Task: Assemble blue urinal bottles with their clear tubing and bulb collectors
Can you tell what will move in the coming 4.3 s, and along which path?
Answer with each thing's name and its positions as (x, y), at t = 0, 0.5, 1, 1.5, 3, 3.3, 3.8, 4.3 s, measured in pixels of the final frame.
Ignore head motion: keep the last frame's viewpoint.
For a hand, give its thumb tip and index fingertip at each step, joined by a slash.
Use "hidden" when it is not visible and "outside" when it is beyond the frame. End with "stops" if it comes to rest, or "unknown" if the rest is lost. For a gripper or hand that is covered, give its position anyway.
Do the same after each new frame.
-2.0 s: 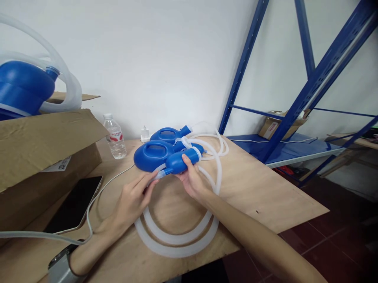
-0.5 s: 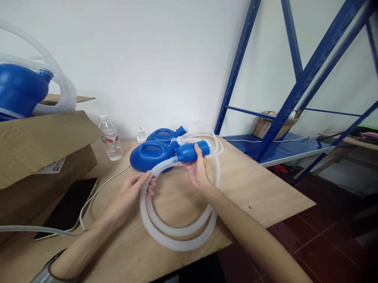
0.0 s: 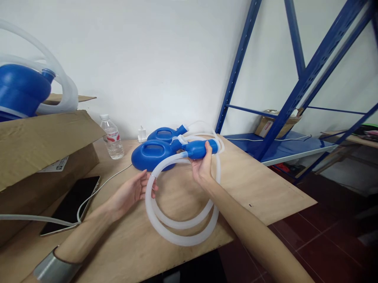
blue bulb collector with white rim: (199, 149) (198, 150) (196, 151) hidden (170, 166) stops
clear corrugated tube: (182, 241) (182, 246) (183, 249) (181, 248) (175, 269) (170, 274) (173, 277) (175, 233)
left hand: (150, 169)/(157, 181) (157, 177)/(157, 190) (154, 173)/(148, 188) (154, 175)/(152, 183) (148, 182)/(150, 184) (149, 179)/(149, 181) (152, 177)/(154, 183) (159, 180)/(155, 192)

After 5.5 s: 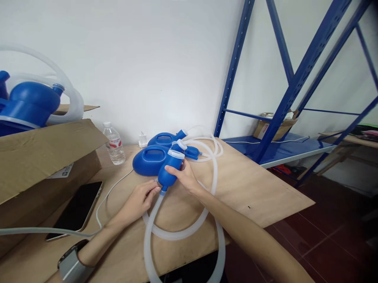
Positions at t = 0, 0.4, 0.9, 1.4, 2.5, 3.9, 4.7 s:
blue bulb collector with white rim: (171, 168) (170, 167) (170, 168) (169, 167) (169, 171) (171, 167) (243, 131)
clear corrugated tube: (175, 236) (175, 236) (176, 240) (177, 243) (179, 239) (178, 236) (186, 189)
left hand: (160, 185)/(157, 197) (163, 185)/(160, 196) (160, 181)/(160, 188) (160, 180)/(156, 188) (157, 187)/(154, 194) (158, 189)/(156, 193) (148, 177)/(147, 168)
right hand: (166, 166)/(171, 154) (168, 165)/(170, 157) (170, 160)/(170, 158) (167, 160)/(169, 158) (163, 165)/(169, 158) (167, 164)/(174, 152) (253, 128)/(244, 125)

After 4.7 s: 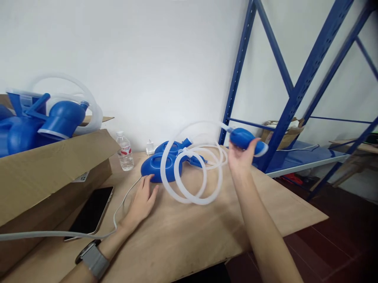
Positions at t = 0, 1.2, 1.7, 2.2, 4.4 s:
blue urinal bottle: (158, 168) (169, 169) (199, 174) (234, 180) (220, 147)
blue bulb collector with white rim: (247, 141) (225, 172) (231, 178) (314, 194) (210, 162)
clear corrugated tube: (192, 197) (193, 202) (197, 195) (259, 183) (231, 153)
blue urinal bottle: (168, 147) (168, 147) (168, 147) (168, 147) (143, 203)
blue bulb collector with handle: (197, 160) (197, 160) (197, 160) (197, 160) (157, 169)
clear corrugated tube: (217, 154) (217, 154) (217, 154) (217, 154) (187, 157)
white plastic ring: hidden hidden hidden (193, 160) (150, 191)
left hand: (156, 184)/(155, 175) (160, 171)/(147, 160) unknown
right hand: (256, 138)/(247, 136) (234, 169)/(222, 170) (238, 173)/(219, 178) (313, 193)/(283, 188) unknown

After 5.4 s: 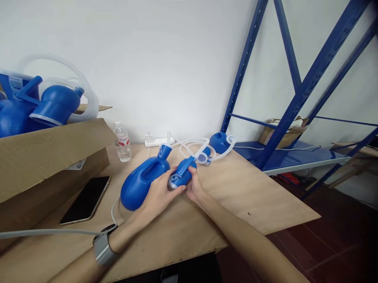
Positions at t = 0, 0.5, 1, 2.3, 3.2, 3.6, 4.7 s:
blue bulb collector with handle: (184, 172) hidden hidden (194, 168) (165, 166) (169, 174) (172, 181)
white plastic ring: (174, 183) hidden hidden (177, 193) (171, 198) stops
translucent silicone insert: (173, 182) (175, 182) (177, 189) hidden hidden hidden hidden
left hand: (183, 185)/(179, 169) (174, 186)/(176, 187) (175, 194)/(177, 187) (174, 185)/(173, 196) (167, 178)/(150, 163) (164, 177)/(154, 168) (168, 188)/(173, 177)

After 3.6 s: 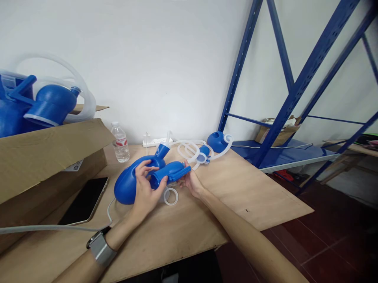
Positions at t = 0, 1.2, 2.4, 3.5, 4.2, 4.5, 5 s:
left hand: (164, 177)/(153, 168) (168, 188)/(172, 177) (170, 182)/(167, 172) (163, 174)/(157, 173) (159, 171)/(156, 173) (166, 177)/(159, 174) (170, 180)/(163, 175)
right hand: (184, 160)/(178, 172) (178, 169)/(180, 175) (179, 163)/(182, 171) (178, 168)/(177, 169) (182, 164)/(179, 173) (186, 160)/(184, 170) (188, 154)/(184, 160)

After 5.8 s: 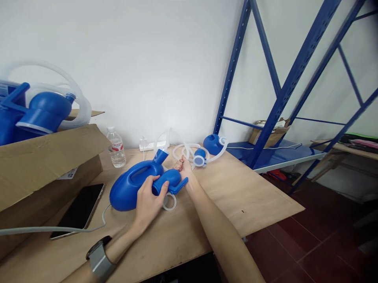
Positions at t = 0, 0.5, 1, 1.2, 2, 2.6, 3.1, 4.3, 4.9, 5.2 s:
blue urinal bottle: (130, 186) (130, 186) (130, 186) (130, 186) (142, 184) (141, 188) (140, 187) (140, 186) (141, 185) (142, 182)
blue bulb collector with handle: (169, 181) (169, 181) (187, 183) (181, 184) stops
clear corrugated tube: (184, 153) (188, 153) (184, 151) (187, 153) (189, 158) (192, 153) stops
left hand: (167, 179)/(162, 178) (168, 187)/(164, 175) (192, 190)/(183, 179) (181, 175)/(177, 176) (164, 146)/(153, 154) (167, 163)/(165, 147) (166, 164)/(166, 154) (165, 164)/(165, 158) stops
right hand: (180, 150)/(182, 161) (188, 150)/(190, 156) (180, 156)/(183, 147) (169, 158)/(170, 148) (156, 159)/(162, 152) (183, 142)/(178, 147) (165, 150)/(165, 155) (159, 146)/(158, 150) (157, 154)/(156, 153) (156, 147)/(159, 155)

